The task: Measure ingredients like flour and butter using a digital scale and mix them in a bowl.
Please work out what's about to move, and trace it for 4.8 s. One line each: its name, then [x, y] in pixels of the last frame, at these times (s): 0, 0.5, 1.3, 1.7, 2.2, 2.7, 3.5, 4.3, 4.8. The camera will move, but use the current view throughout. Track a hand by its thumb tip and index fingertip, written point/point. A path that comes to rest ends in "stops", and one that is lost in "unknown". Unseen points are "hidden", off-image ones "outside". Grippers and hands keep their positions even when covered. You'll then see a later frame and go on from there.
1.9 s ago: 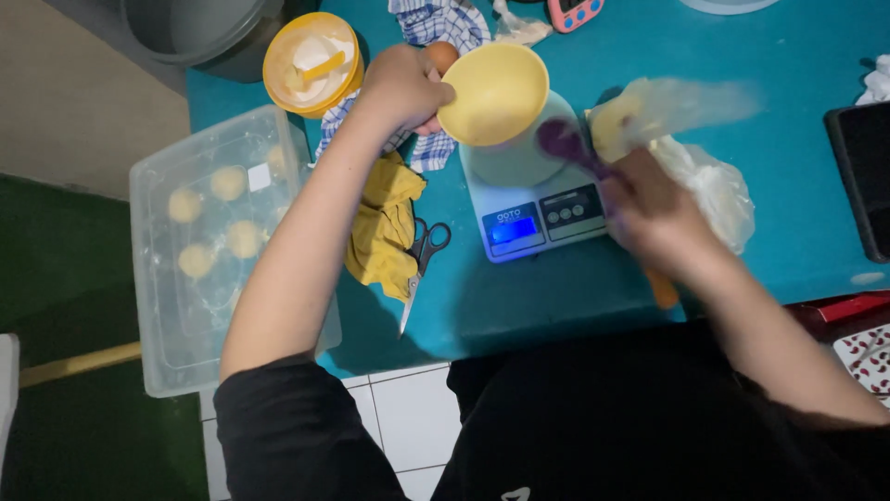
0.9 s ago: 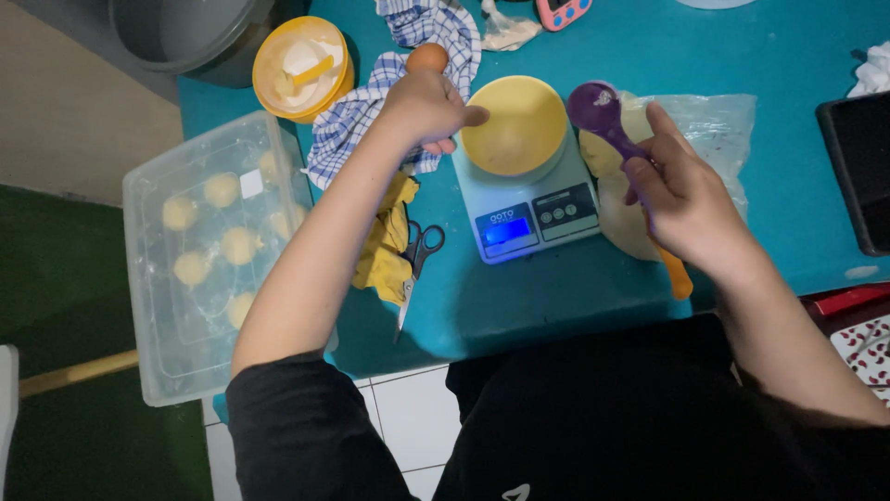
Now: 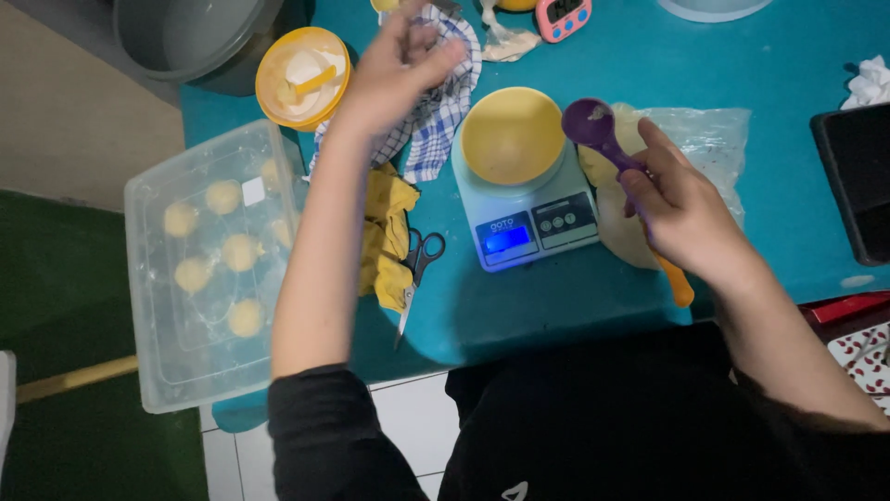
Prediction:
set of colorful measuring spoons: [629, 170] [628, 167] [625, 162] [626, 161] [624, 160] [618, 159] [619, 160] [626, 156] outside
left hand: [457, 78]/[428, 35] [379, 145]/[366, 146] [373, 186]/[360, 180] [382, 200]/[361, 204] [379, 205]/[364, 204] [376, 209]/[368, 208] [382, 206]/[372, 207] [385, 203]/[375, 205] [432, 158]/[433, 128]
right hand: [627, 175]/[642, 127] [623, 173]/[622, 152] [621, 169]/[615, 178] [621, 168]/[616, 173] [620, 169]/[615, 178] [613, 167]/[612, 174] [613, 165]/[612, 176] [622, 164]/[617, 165] outside

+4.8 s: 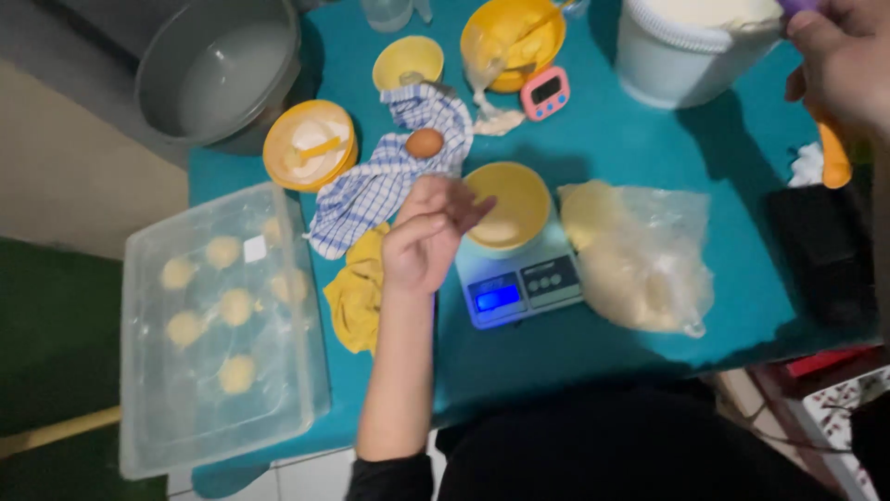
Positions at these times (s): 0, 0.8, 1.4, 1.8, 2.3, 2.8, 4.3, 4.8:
set of colorful measuring spoons: [818, 63] outside [773, 108] [757, 131] [747, 131] [727, 135] [794, 97] [738, 103]
large white mixing bowl: [695, 39] [731, 11] [714, 118] stops
left hand: [439, 218]/[441, 192] [667, 29]/[627, 16] [599, 80]/[582, 60] [457, 161]/[456, 146] [409, 204]/[419, 189] [379, 226]/[394, 214] [420, 266]/[413, 239] [482, 269]/[457, 231]
right hand: [801, 19]/[789, 32] outside [734, 102]/[745, 98] [707, 140]/[709, 137] [693, 132]/[702, 138] [648, 124]/[678, 139] [750, 97]/[747, 122] [704, 98]/[699, 127]

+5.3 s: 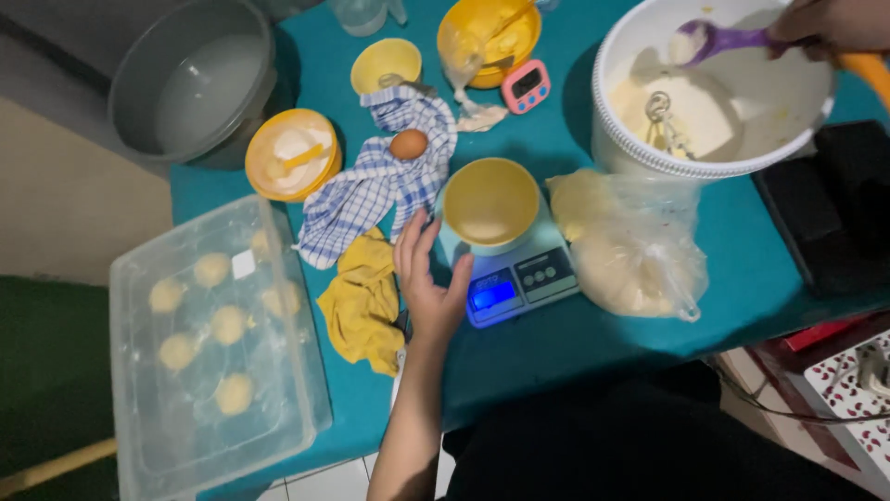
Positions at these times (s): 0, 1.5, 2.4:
set of colorful measuring spoons: [786, 39] [767, 35] [757, 27]
left hand: [468, 257]/[438, 223] [481, 311]/[428, 281] [487, 302]/[438, 268]
right hand: [773, 31]/[777, 53] [670, 62]/[685, 73] [725, 7]/[727, 29]

